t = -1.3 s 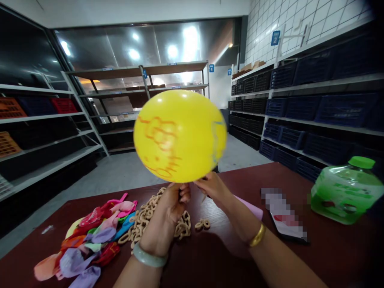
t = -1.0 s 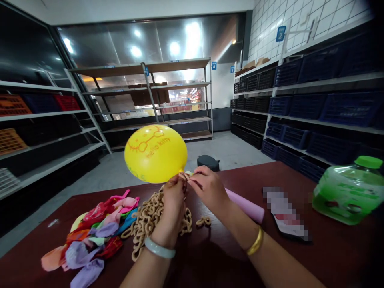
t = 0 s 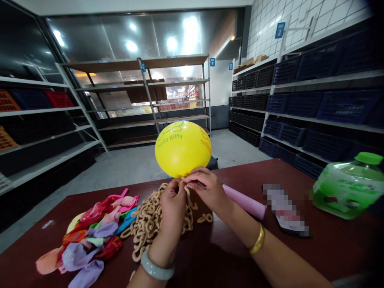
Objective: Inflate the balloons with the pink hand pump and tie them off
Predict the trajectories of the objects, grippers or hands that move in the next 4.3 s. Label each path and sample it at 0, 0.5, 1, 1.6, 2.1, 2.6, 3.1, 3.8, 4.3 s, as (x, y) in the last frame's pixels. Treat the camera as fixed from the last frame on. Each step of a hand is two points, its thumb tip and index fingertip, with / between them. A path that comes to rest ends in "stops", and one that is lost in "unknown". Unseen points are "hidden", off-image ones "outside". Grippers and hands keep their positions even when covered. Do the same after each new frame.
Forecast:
yellow Hello Kitty balloon: (183, 149) (177, 162) (171, 154) (169, 149) (173, 155) (172, 154) (167, 155) (173, 154) (175, 151)
left hand: (187, 182)/(187, 181) (188, 184)/(191, 184) (192, 186)/(193, 185) (188, 185)/(189, 186) (188, 188)/(189, 190) (187, 189)/(189, 186) (189, 189)/(191, 188) stops
right hand: (188, 184)/(185, 183) (189, 181)/(190, 183) (192, 178)/(193, 180) (188, 182)/(191, 187) (187, 185)/(186, 185) (188, 186)/(188, 187) (186, 189)/(188, 184) (189, 185)/(195, 185) (195, 182)/(194, 181)

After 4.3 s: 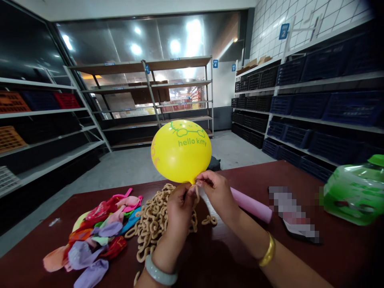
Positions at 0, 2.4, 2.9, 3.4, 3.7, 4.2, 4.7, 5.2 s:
yellow Hello Kitty balloon: (181, 151) (163, 147) (139, 172) hidden hidden hidden hidden hidden
light pink balloon: (128, 202) (128, 202) (128, 202) (149, 183) (173, 174) (193, 181) (178, 184) (164, 184)
pink hand pump: (247, 203) (247, 203) (247, 203) (247, 203) (247, 203) (247, 203) (241, 201) (215, 200)
tan elastic band: (197, 193) (175, 165) hidden hidden hidden hidden hidden hidden
left hand: (193, 188)/(195, 191) (181, 184)/(187, 181) (163, 187)/(168, 180) (149, 184)/(147, 176) (172, 182)/(160, 171) (197, 192)/(197, 189) (177, 182)/(179, 179) (164, 182)/(166, 179)
right hand: (200, 182)/(199, 182) (176, 162)/(177, 164) (172, 182)/(168, 183) (145, 175)/(147, 174) (165, 168)/(167, 169) (195, 175)/(194, 176) (225, 198)/(228, 188) (209, 206)/(209, 191)

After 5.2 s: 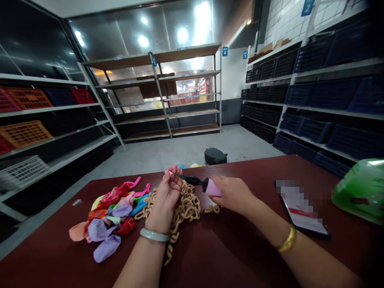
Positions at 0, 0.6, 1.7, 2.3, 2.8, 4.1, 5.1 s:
light pink balloon: (170, 174) (173, 175) (175, 174) (173, 172) (170, 176) (148, 165) (118, 171)
left hand: (169, 171)/(171, 169) (180, 170)/(180, 169) (185, 171)/(185, 168) (181, 169)/(186, 166) (184, 170)/(187, 172) (169, 167)/(170, 169) (146, 165)/(148, 171)

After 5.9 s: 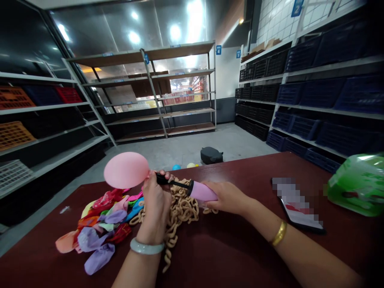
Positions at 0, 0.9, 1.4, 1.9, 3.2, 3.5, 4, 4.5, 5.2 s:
light pink balloon: (127, 170) (134, 174) (112, 178) (96, 185) (91, 189) (131, 179) (124, 179) (85, 192) (134, 178)
pink hand pump: (205, 193) (203, 191) (207, 194) (213, 189) (212, 187) (206, 192) (206, 194) (215, 187) (203, 195)
left hand: (156, 168)/(156, 174) (169, 173)/(169, 177) (144, 169)/(145, 175) (134, 171)/(138, 177) (134, 172)/(138, 177) (167, 175)/(169, 179) (162, 173)/(162, 177) (134, 173)/(137, 177) (169, 174)/(169, 179)
right hand: (205, 206)/(200, 186) (202, 203)/(201, 181) (207, 207)/(201, 188) (214, 200)/(207, 182) (212, 199)/(207, 180) (207, 203)/(203, 183) (205, 206)/(200, 187) (213, 198)/(207, 179) (204, 210)/(201, 191)

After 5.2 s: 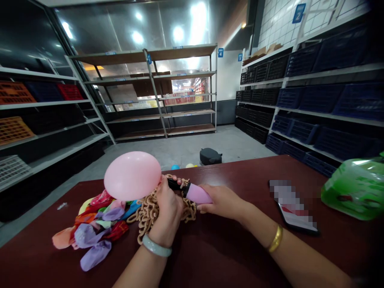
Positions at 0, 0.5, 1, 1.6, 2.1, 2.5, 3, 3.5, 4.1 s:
light pink balloon: (133, 176) (80, 180) (124, 176) (91, 178) (90, 182) (121, 179) (86, 180) (65, 191) (120, 179)
pink hand pump: (201, 194) (211, 193) (205, 192) (206, 192) (211, 189) (204, 193) (206, 191) (213, 185) (204, 192)
left hand: (168, 173)/(167, 178) (132, 168)/(133, 173) (168, 174)/(169, 178) (141, 171)/(140, 174) (144, 170)/(147, 175) (170, 174)/(171, 178) (142, 169)/(144, 174) (127, 170)/(132, 174) (170, 173)/(171, 177)
right hand: (201, 209)/(199, 191) (212, 207)/(205, 191) (205, 205)/(202, 186) (204, 205)/(200, 186) (208, 199)/(204, 179) (202, 204)/(200, 184) (204, 203)/(200, 183) (209, 195)/(207, 175) (202, 202)/(200, 183)

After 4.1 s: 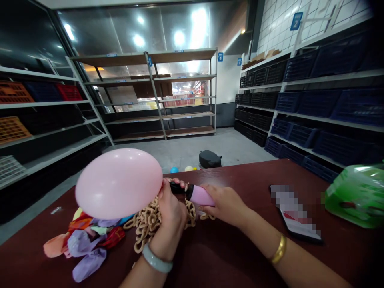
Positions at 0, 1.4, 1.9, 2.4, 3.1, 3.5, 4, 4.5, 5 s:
light pink balloon: (119, 183) (121, 176) (53, 195) (112, 184) (66, 198) (85, 189) (116, 184) (63, 201) (99, 182)
pink hand pump: (205, 197) (204, 197) (211, 196) (205, 197) (208, 200) (218, 191) (205, 198) (210, 199) (218, 192)
left hand: (171, 177)/(172, 181) (167, 177)/(169, 182) (124, 174)/(128, 178) (166, 178)/(167, 182) (128, 174)/(131, 180) (142, 172)/(147, 178) (170, 178)/(171, 183) (125, 176)/(130, 180) (153, 174)/(158, 179)
right hand: (202, 208)/(200, 187) (200, 211)/(199, 191) (208, 208)/(204, 189) (204, 208)/(203, 187) (206, 215)/(204, 198) (217, 204)/(212, 184) (202, 212)/(202, 193) (210, 214)/(207, 197) (217, 204)/(213, 187)

